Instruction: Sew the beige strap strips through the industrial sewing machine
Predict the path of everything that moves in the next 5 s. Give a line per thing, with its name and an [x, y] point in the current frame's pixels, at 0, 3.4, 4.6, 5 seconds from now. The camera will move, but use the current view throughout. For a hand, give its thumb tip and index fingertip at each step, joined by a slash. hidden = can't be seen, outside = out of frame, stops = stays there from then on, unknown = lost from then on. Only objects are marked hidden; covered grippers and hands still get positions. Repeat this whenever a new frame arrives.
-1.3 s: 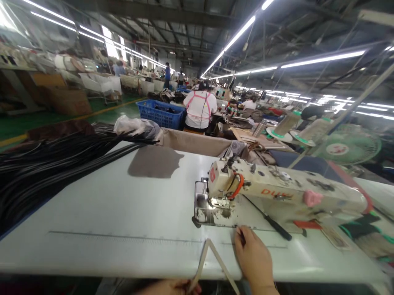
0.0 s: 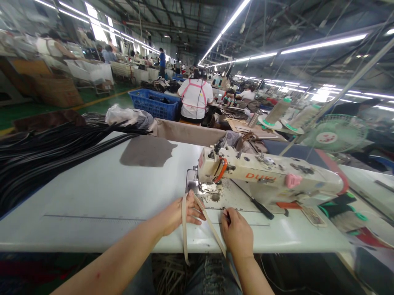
beige strap strip: [192, 195] [192, 219] [164, 210] [170, 205]
pink thread snips: [226, 216] hidden hidden [218, 207]
left hand: [194, 189]/[203, 207] [198, 219]/[199, 222] [171, 205]/[170, 206] [177, 202]/[174, 207]
right hand: [226, 213]/[225, 216] [296, 188]/[297, 181] [197, 204]/[194, 203] [215, 210]/[218, 204]

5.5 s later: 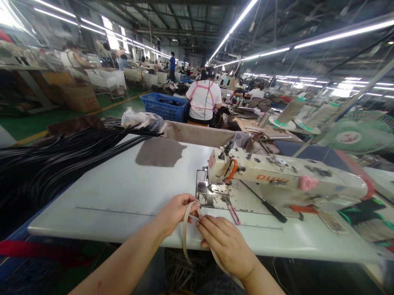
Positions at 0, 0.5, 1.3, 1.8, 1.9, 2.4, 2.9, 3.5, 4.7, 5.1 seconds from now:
beige strap strip: [193, 204] [200, 195] [203, 196] [204, 190] [204, 188] [206, 185] [206, 185] [206, 183] [199, 174] [199, 181]
left hand: [202, 203]/[198, 207] [203, 194]/[202, 195] [204, 195]/[207, 189] [206, 187]/[207, 187] [205, 184]/[206, 186] [204, 179]/[206, 180] [203, 178]/[206, 179] [203, 178]/[206, 180] [200, 169]/[201, 170] [198, 182]/[192, 170]
right hand: [203, 241]/[196, 225] [210, 229]/[204, 214] [209, 223]/[206, 210] [209, 212]/[208, 201] [209, 211]/[207, 200] [209, 207]/[208, 195] [209, 207]/[208, 194] [209, 207]/[209, 194] [209, 209]/[209, 197] [210, 209]/[209, 198]

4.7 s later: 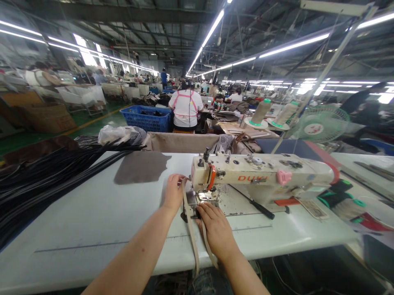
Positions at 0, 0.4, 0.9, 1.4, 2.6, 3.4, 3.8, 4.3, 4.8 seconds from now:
beige strap strip: [184, 184] [184, 191] [187, 195] [185, 192] [185, 197] stops
pink thread snips: hidden hidden hidden [214, 213] [197, 235] [195, 237] [194, 231] [192, 231] [201, 219]
left hand: [184, 178]/[185, 180] [183, 192]/[176, 181] [189, 235]/[189, 209] [185, 227]/[184, 222] [175, 227]/[175, 238] [179, 235]/[178, 246] [178, 237]/[176, 249] [180, 241]/[180, 252] [158, 223]/[160, 208]
right hand: [198, 219]/[196, 207] [198, 220]/[196, 208] [198, 219]/[195, 207] [217, 216]/[211, 208] [195, 239]/[197, 237] [193, 239]/[195, 240] [196, 232]/[198, 242] [191, 233]/[195, 238] [199, 224]/[200, 228]

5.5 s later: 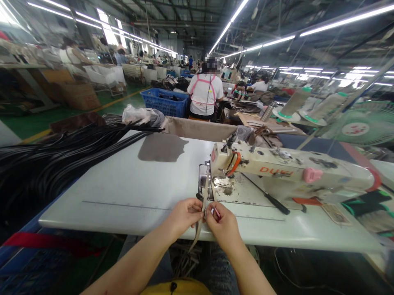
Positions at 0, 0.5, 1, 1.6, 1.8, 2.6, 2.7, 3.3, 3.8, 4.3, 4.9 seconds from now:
pink thread snips: [215, 213] [223, 219] [219, 218] [212, 213] [216, 214] [217, 213] [217, 216] [216, 214] [220, 208] [274, 183] [275, 182]
left hand: [206, 216]/[204, 210] [207, 213]/[206, 210] [205, 210]/[204, 206] [204, 210]/[204, 202] [204, 210]/[204, 202] [205, 211]/[206, 209] [205, 211]/[204, 210] [207, 212]/[204, 212] [205, 212]/[206, 211] [203, 196]/[206, 199] [195, 211]/[199, 188]
right hand: [208, 211]/[208, 215] [214, 215]/[214, 220] [216, 216]/[217, 217] [213, 217]/[216, 222] [214, 216]/[217, 217] [216, 214]/[216, 214] [215, 215]/[216, 217] [216, 213]/[215, 218] [222, 210]/[221, 215] [283, 190]/[276, 187] [218, 214]/[215, 197]

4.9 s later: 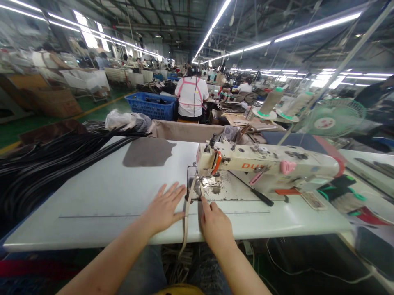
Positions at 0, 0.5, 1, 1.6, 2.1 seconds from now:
left hand: [184, 213]/[187, 190] [137, 206]/[130, 188] unknown
right hand: [206, 213]/[203, 197] [206, 209]/[204, 194] [206, 209]/[204, 194] [207, 210]/[204, 196] [209, 225]/[208, 214]

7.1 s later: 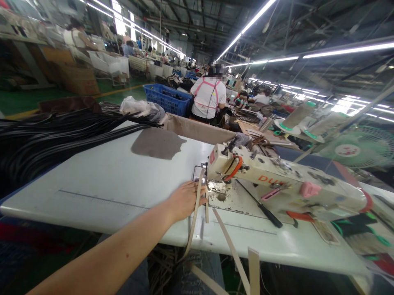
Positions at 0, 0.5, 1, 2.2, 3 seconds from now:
pair of beige strap strips: hidden hidden [221, 242] [215, 229] [217, 224]
left hand: [207, 199]/[208, 192] [206, 198]/[208, 191] [206, 199]/[208, 190] [197, 200]/[211, 195] [199, 198]/[209, 190]

